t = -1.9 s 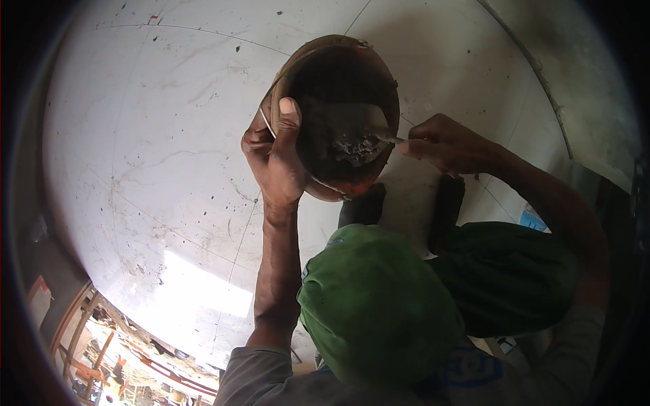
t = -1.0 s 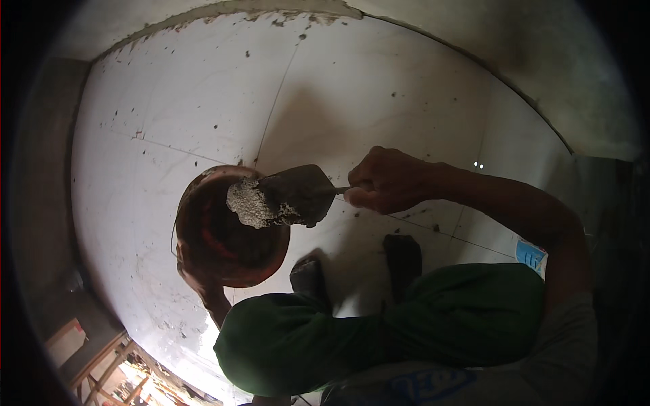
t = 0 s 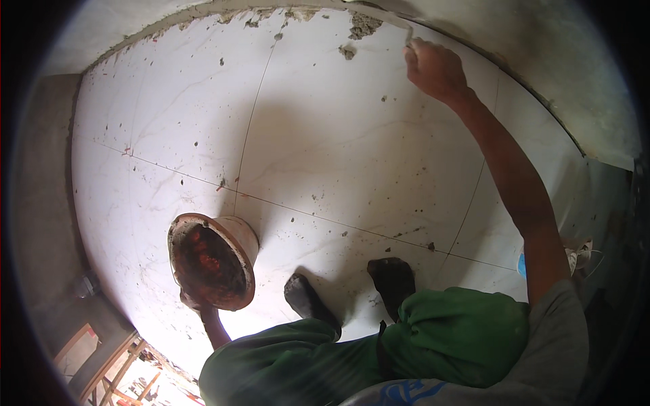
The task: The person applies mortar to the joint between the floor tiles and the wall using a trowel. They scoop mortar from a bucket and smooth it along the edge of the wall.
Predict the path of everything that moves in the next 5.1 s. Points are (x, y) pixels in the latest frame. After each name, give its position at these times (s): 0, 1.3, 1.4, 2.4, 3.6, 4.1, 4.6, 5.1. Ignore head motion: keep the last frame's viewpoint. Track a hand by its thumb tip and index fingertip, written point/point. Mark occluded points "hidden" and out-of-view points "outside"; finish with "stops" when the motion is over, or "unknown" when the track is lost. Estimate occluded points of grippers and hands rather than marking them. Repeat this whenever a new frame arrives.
metal trowel with wooden handle: (396, 22) (411, 22) (409, 22) (417, 19) (424, 25) (429, 29) (419, 27) (372, 22)
right hand: (411, 52)/(420, 53) (423, 55)/(428, 56) (421, 53)/(428, 54) (430, 48)/(438, 50) (435, 58)/(445, 59) (432, 61)/(443, 60) (432, 55)/(443, 63) (391, 51)/(405, 54)

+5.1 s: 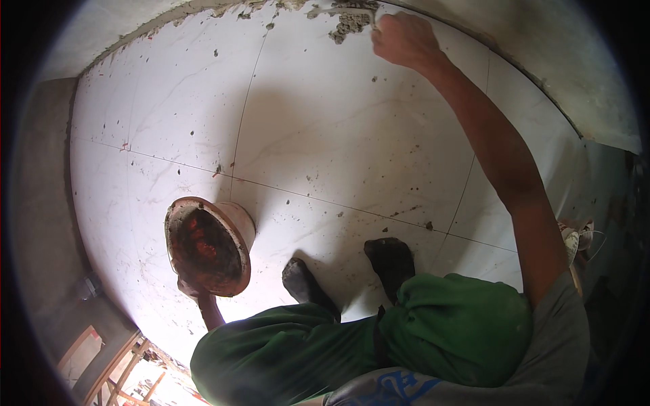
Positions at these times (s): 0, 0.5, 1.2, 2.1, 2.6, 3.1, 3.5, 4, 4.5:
metal trowel with wooden handle: (360, 8) (381, 20) (394, 2) (415, 15) (379, 7) (374, 4) (385, 8) (361, 18) (400, 11)
left hand: (179, 266)/(181, 260) (180, 267)/(183, 261) (177, 262)/(194, 259) (178, 263)/(190, 261) stops
right hand: (379, 35)/(393, 37) (406, 49)/(414, 51) (408, 26)/(421, 29) (431, 43)/(438, 49) (393, 38)/(402, 36) (393, 33)/(406, 35) (401, 36)/(412, 36) (386, 47)/(397, 48) (412, 42)/(417, 41)

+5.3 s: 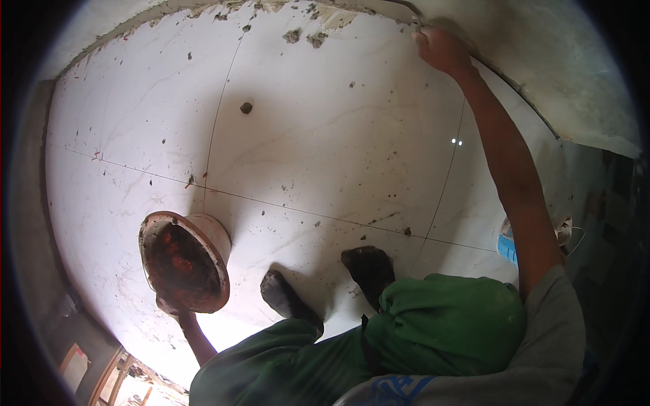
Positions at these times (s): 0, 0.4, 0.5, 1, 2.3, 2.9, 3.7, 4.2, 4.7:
metal trowel with wooden handle: (402, 10) (445, 32) (449, 33) (456, 48) (446, 40) (398, 20) (331, 33) (345, 25) (353, 38)
left hand: (164, 286)/(167, 280) (162, 283)/(166, 277) (161, 283)/(165, 276) (160, 278)/(162, 271) (159, 278)/(158, 272) (150, 296)/(161, 288) (160, 284)/(168, 278) stops
right hand: (419, 33)/(431, 40) (457, 56)/(465, 63) (462, 61)/(469, 69) (463, 75)/(469, 82) (457, 71)/(462, 77) (418, 49)/(428, 54) (363, 56)/(379, 59) (371, 50)/(386, 56) (385, 67)/(397, 74)

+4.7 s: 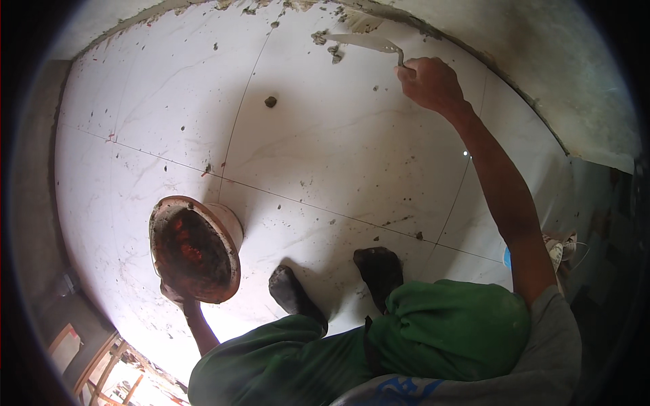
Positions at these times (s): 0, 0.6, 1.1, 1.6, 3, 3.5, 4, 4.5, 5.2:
orange mortar bucket: (196, 248) (213, 232) (212, 241) (202, 233) (188, 246) (190, 244) (192, 246) (191, 247) (192, 239)
metal trowel with wooden handle: (376, 44) (243, 176) (253, 225) (308, 164) (461, 40) (450, 31) (395, 12) (435, 29) (488, 63)
left hand: (167, 271)/(174, 265) (157, 231)/(171, 214) (164, 232)/(175, 211) (155, 249)/(160, 239) (162, 255)/(165, 247) (161, 254)/(165, 247) (161, 257)/(164, 249) (160, 258)/(164, 250) (163, 253)/(159, 245)
right hand: (405, 74)/(416, 82) (290, 190)/(302, 180) (283, 221)/(305, 229) (354, 191)/(376, 191) (480, 66)/(487, 72) (459, 56)/(467, 60) (408, 34)/(421, 39) (369, 17)/(376, 18) (498, 91)/(505, 104)

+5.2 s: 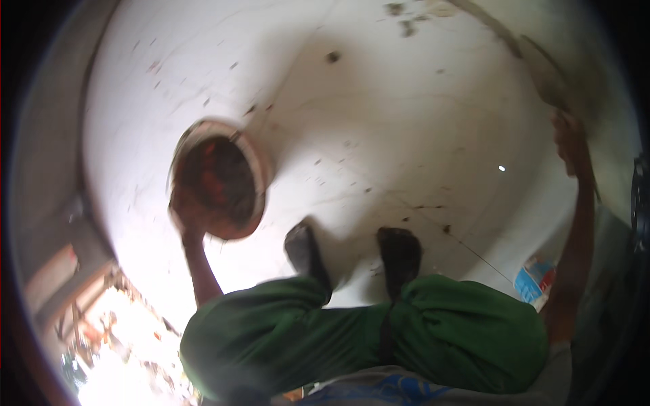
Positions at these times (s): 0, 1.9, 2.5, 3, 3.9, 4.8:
metal trowel with wooden handle: (548, 81) (490, 155) (548, 109) (552, 78) (548, 79) (454, 31)
left hand: (186, 187)/(183, 179) (188, 187)/(198, 179) (185, 190)/(194, 180) stops
right hand: (553, 111)/(556, 126) (527, 178)/(524, 184) (550, 143)/(553, 143) (559, 113)/(561, 117) (559, 108)/(563, 112) (469, 67)/(480, 76)

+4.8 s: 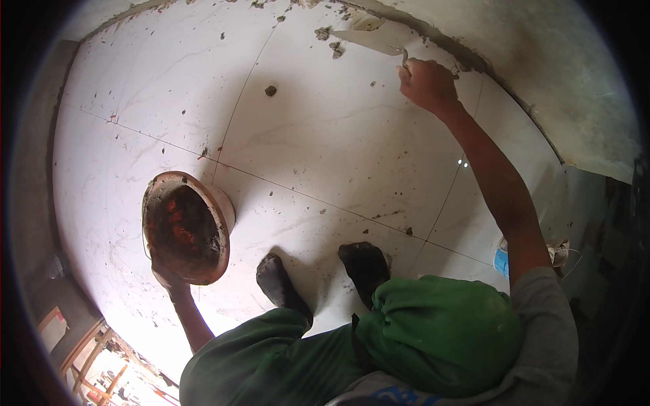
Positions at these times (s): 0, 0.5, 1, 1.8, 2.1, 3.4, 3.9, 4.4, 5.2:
orange mortar bucket: (188, 226) (191, 228) (221, 216) (222, 217) (200, 229) (222, 240) stops
metal trowel with wooden handle: (382, 41) (341, 23) (240, 179) (281, 158) (256, 218) (459, 133) (522, 158) (515, 199) (526, 143)
left hand: (154, 245)/(160, 232) (160, 250)/(161, 240) (178, 202)/(191, 189) (193, 202)/(198, 183) (176, 208)/(183, 187) (244, 162)/(239, 139) (273, 159)/(271, 153) (265, 151)/(266, 146) (261, 129)/(264, 127)
right hand: (401, 71)/(414, 78) (367, 55)/(382, 63) (260, 178)/(269, 165) (308, 167)/(319, 165) (257, 218)/(269, 221) (453, 173)/(444, 182) (505, 133)/(500, 138) (498, 195)/(490, 197) (517, 155)/(509, 155)

